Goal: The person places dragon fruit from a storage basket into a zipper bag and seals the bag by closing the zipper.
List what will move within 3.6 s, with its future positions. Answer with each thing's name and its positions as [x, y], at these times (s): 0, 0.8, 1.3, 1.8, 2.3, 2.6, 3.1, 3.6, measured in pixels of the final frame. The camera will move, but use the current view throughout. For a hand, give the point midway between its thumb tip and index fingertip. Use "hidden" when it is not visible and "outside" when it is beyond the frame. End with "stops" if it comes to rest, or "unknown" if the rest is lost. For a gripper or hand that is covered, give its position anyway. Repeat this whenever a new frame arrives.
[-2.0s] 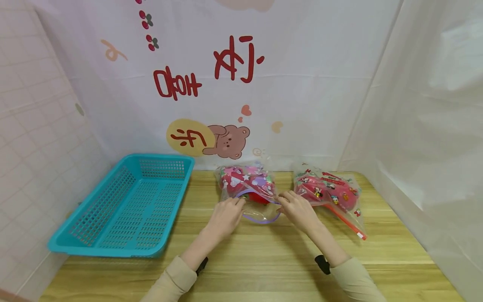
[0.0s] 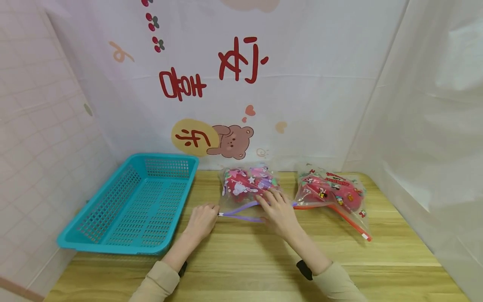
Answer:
right hand: [260, 208] [221, 215] [224, 212] [248, 209] [262, 207] [259, 206] [262, 209] [281, 207]

